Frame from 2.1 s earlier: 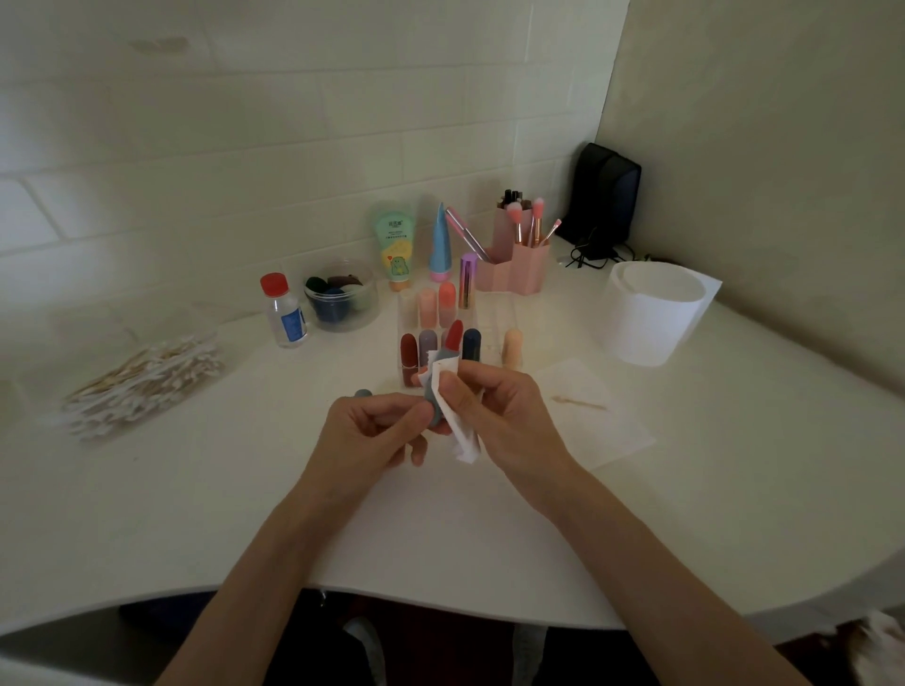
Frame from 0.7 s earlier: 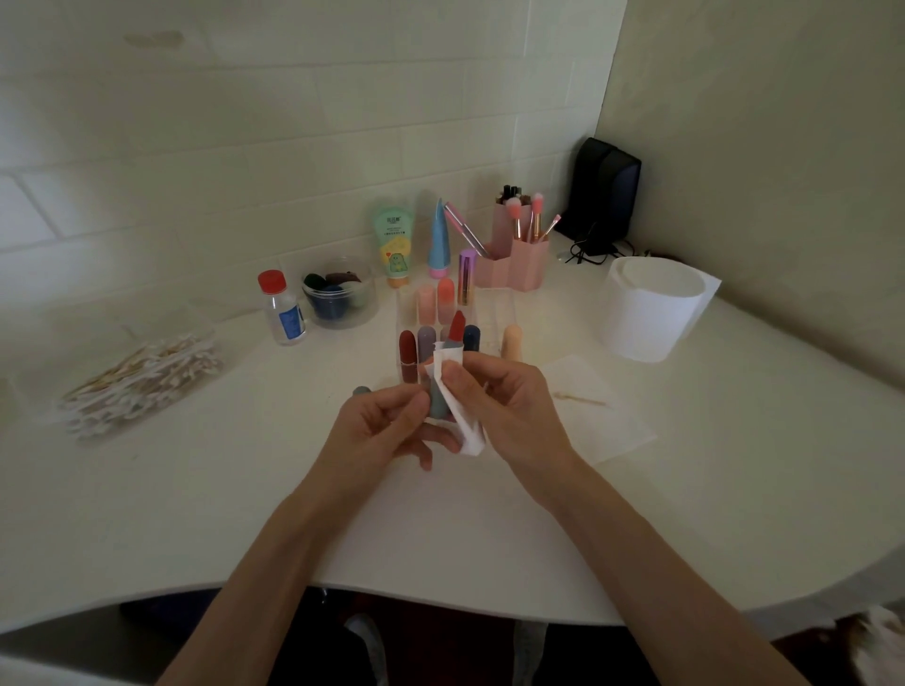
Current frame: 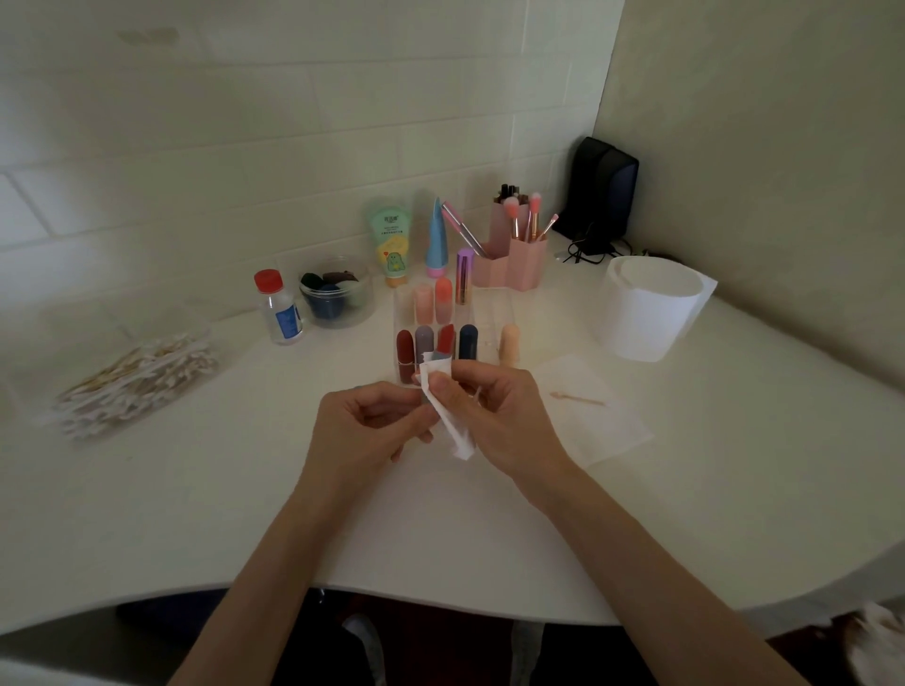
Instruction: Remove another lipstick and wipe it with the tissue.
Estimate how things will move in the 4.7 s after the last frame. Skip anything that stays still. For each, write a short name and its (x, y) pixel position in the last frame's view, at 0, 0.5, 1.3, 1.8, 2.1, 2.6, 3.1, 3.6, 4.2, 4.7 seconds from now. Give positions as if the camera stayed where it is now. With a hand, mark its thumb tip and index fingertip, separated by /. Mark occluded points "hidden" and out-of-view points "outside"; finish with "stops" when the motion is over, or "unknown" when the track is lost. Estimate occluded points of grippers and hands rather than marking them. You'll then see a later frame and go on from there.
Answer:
red lipstick in gray tube: (438, 371) (410, 368) (433, 377) (433, 379) (429, 370) stops
folded white tissue: (445, 406) (467, 394) (502, 379) (501, 377) (509, 369) (454, 422) (419, 436) (414, 453) (402, 444) (404, 447)
left hand: (431, 408)/(434, 398) (428, 405)/(419, 377) (442, 393)/(434, 384) (444, 401)/(426, 380) (381, 387)/(364, 377) (352, 391)/(360, 372) (359, 416)/(374, 392) (375, 416)/(388, 396) (378, 399)/(383, 392) (385, 411)/(389, 397)
right hand: (431, 368)/(415, 370) (457, 365)/(455, 357) (501, 345)/(497, 350) (501, 342)/(495, 348) (517, 335)/(503, 340) (439, 399)/(440, 378) (422, 397)/(434, 389) (413, 415)/(416, 399) (404, 418)/(401, 393) (398, 426)/(405, 399)

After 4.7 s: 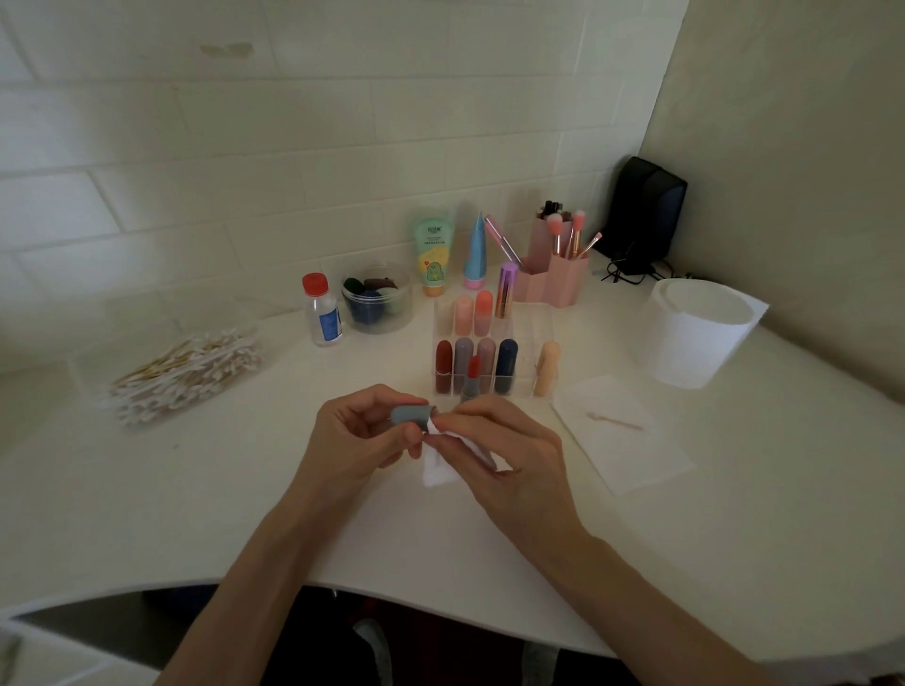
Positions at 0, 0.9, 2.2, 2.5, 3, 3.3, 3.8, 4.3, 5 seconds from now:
gray lipstick cap: (412, 417) (427, 416) (427, 419) (433, 413) (435, 414) (429, 417) (437, 417) (433, 419) (430, 422)
folded white tissue: (443, 458) (450, 451) stops
left hand: (426, 421)/(431, 407) (407, 394)/(438, 426) (411, 391)/(419, 460) (429, 415)/(444, 410) (422, 408)/(431, 426) (409, 394)/(438, 428) (424, 416)/(441, 418) (426, 426)/(440, 409) (406, 400)/(441, 430)
right hand: (439, 437)/(446, 410) (450, 424)/(456, 410) (453, 424)/(461, 406) (457, 420)/(465, 405) (457, 422)/(462, 407) (458, 420)/(464, 406) (463, 415)/(468, 406) stops

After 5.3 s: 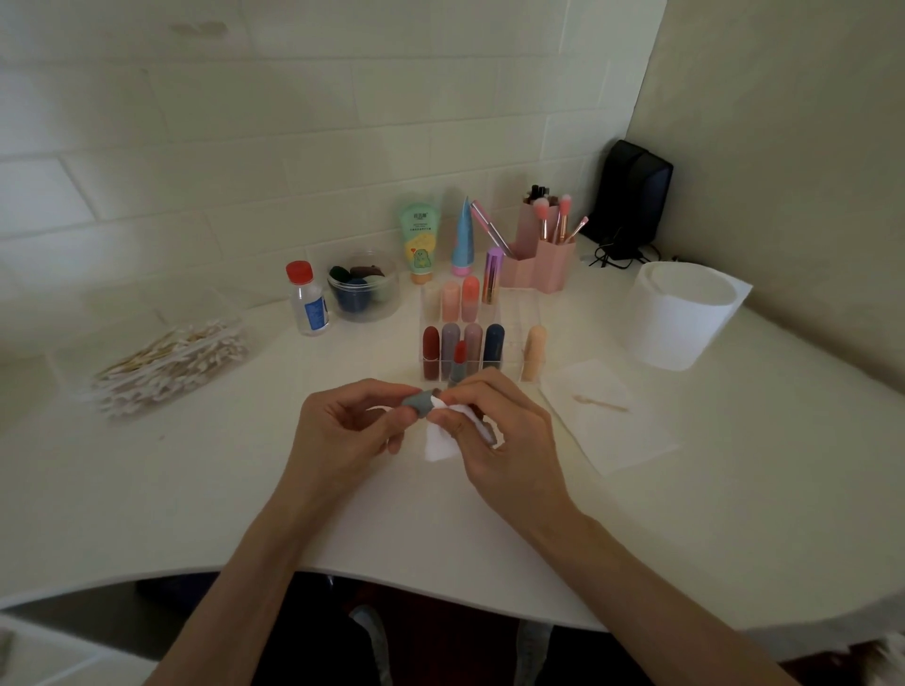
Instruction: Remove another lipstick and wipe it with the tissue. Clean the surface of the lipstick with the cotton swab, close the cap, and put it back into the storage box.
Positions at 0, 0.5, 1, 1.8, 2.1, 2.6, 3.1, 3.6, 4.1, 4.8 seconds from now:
gray lipstick cap: (419, 403) (421, 404) (415, 404) (425, 403) (423, 401) (428, 402) (404, 378) (387, 377) (384, 399) (388, 397)
folded white tissue: (443, 434) (444, 432) (442, 433) (449, 432) (446, 432) (449, 435) (510, 397) (492, 468) (503, 463) (503, 463)
left hand: (410, 406)/(421, 391) (414, 411)/(426, 394) (413, 416)/(416, 394) (408, 392)/(427, 419) (419, 413)/(419, 388) (419, 411)/(416, 390) (389, 389)/(389, 362) (382, 385)/(386, 352) (388, 398)/(390, 386) (443, 405)/(428, 369)
right hand: (447, 404)/(452, 396) (447, 402)/(454, 397) (446, 404)/(448, 398) (452, 400)/(457, 390) (444, 402)/(451, 393) (441, 398)/(444, 394) (503, 355)/(492, 352) (461, 451)/(460, 430) (579, 377)/(572, 354) (588, 401)/(597, 385)

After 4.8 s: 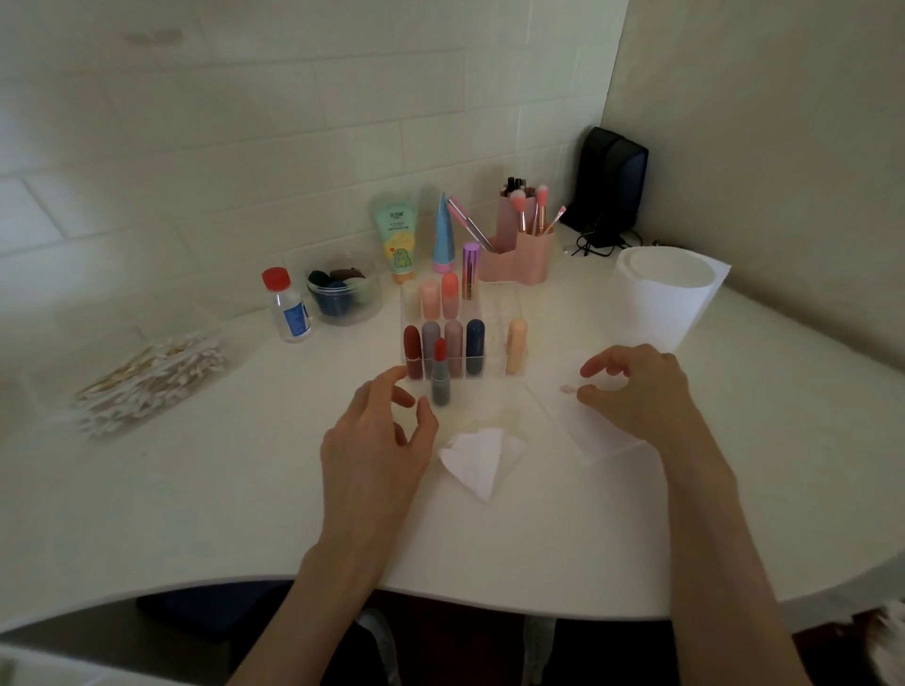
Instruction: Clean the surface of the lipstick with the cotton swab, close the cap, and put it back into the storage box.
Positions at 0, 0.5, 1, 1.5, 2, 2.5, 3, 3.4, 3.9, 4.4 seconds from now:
red lipstick in gray tube: (440, 375) (439, 372) (442, 366) (448, 351) (455, 355) (457, 356) (446, 361) stops
wooden cotton swab: (574, 390) (587, 390) (545, 364) (474, 373) (478, 370) (475, 376) (473, 380) (469, 382) stops
left hand: (425, 404)/(408, 368) (443, 392)/(418, 369) (456, 385)/(441, 388) (450, 388)/(454, 372) (460, 394)/(464, 374) (460, 397)/(472, 393) (455, 389)/(449, 384) (458, 394)/(462, 380) (444, 390)/(445, 370) (450, 398)/(446, 369)
right hand: (572, 390)/(581, 374) (585, 393)/(587, 392) (538, 368)/(536, 370) (488, 375)/(481, 375) (488, 373)/(484, 374) (482, 381)/(469, 364) (477, 382)/(462, 366) stops

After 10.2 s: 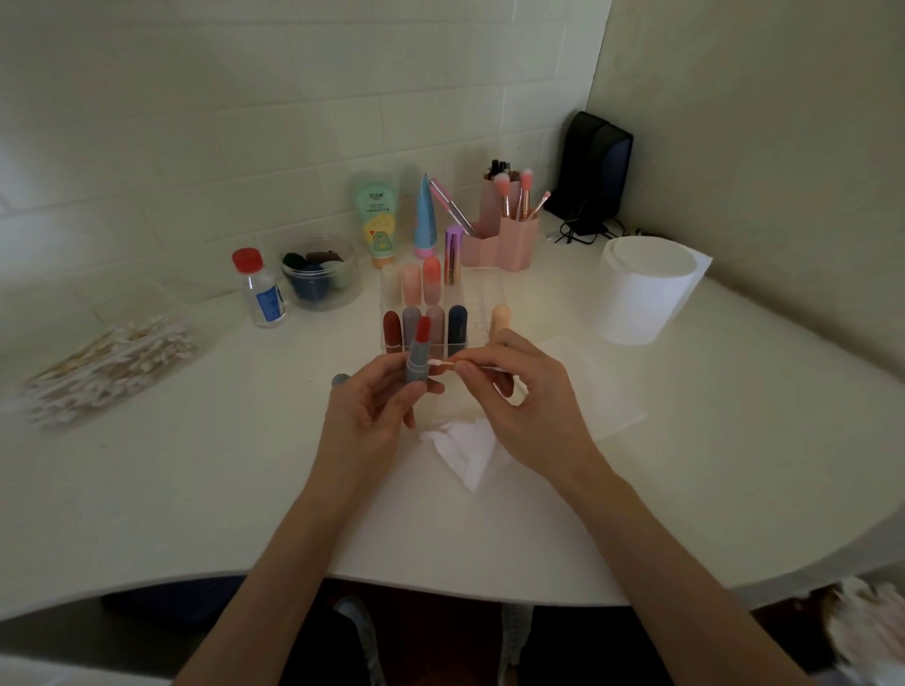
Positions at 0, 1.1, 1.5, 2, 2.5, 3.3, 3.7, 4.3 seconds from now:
wooden cotton swab: (464, 365) (466, 366) (461, 368) (469, 362) (515, 341) (513, 343) (515, 344) (526, 333)
left hand: (413, 384)/(422, 357) (420, 384)/(422, 373) (430, 384)/(433, 379) (420, 385)/(425, 362) (438, 378)/(432, 356) (432, 367)/(416, 366) (431, 371)/(417, 376) (423, 379)/(404, 370)
right hand: (465, 366)/(456, 355) (467, 364)/(460, 355) (465, 367)/(456, 356) (469, 361)/(460, 350) (510, 339)/(503, 335) (508, 341)/(502, 339) (508, 340)/(502, 339) (524, 329)/(517, 334)

